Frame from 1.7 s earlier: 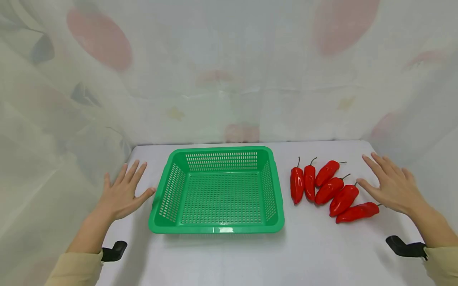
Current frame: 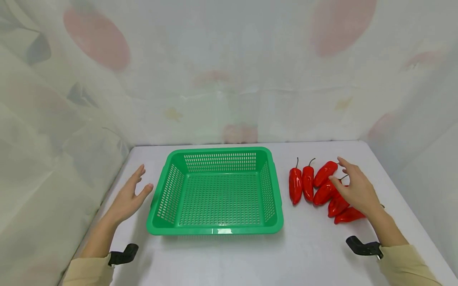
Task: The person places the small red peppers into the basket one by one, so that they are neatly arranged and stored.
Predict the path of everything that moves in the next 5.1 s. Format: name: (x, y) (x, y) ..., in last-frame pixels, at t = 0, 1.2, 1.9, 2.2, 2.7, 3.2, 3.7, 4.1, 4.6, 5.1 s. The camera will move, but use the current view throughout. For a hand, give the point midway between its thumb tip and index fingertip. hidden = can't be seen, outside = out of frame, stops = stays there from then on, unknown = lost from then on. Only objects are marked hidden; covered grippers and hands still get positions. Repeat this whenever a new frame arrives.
left hand: (142, 175) (152, 181) (155, 182) stops
right hand: (332, 170) (308, 175) (299, 174) (297, 175) (294, 175) (289, 175) (286, 175) stops

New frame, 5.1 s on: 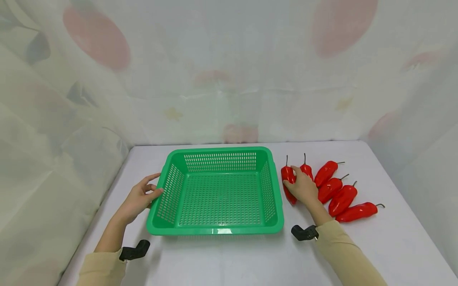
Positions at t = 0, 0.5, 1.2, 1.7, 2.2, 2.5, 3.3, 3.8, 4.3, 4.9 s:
small red pepper: (288, 184) (291, 178) (291, 168) (285, 160) (274, 162) (265, 164) (245, 172) (235, 176) (225, 181) (214, 182)
right hand: (285, 175) (287, 169) (288, 157) (282, 149) (269, 150) (260, 153) (239, 161) (228, 165) (219, 169) (207, 170)

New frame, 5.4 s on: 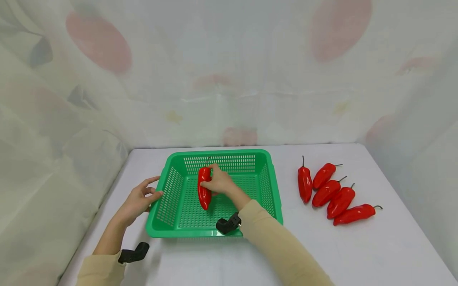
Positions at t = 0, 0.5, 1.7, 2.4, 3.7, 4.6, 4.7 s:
small red pepper: (205, 188) (197, 194) (188, 207) (184, 210) stops
right hand: (198, 177) (192, 183) (183, 197) (181, 199) (182, 198) (191, 184) (191, 182)

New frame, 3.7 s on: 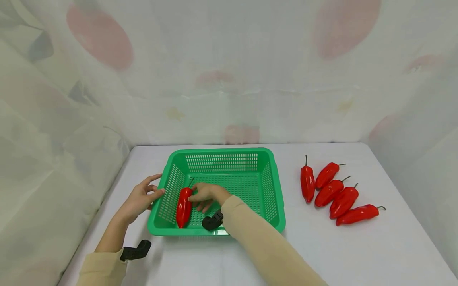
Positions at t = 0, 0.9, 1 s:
right hand: (184, 196) (193, 182) (193, 181)

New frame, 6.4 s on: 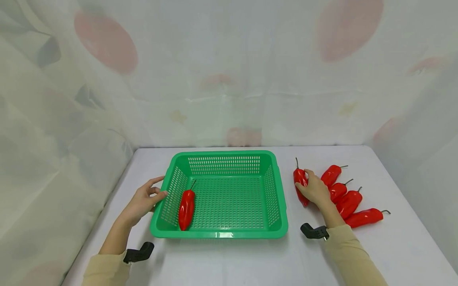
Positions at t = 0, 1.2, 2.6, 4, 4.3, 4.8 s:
small red pepper: (301, 187) (302, 180) (292, 160) (257, 164) (252, 168) (243, 172)
right hand: (297, 178) (298, 171) (289, 149) (251, 154) (246, 157) (237, 161)

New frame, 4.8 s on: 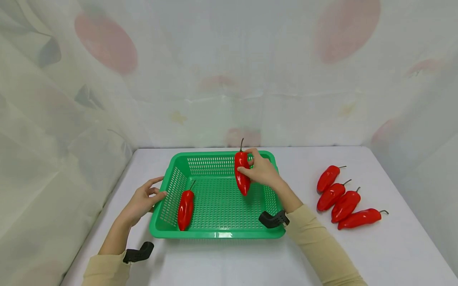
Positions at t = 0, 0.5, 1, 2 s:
small red pepper: (243, 172) (234, 175) (226, 180) (218, 190)
right hand: (237, 161) (228, 165) (220, 169) (211, 179)

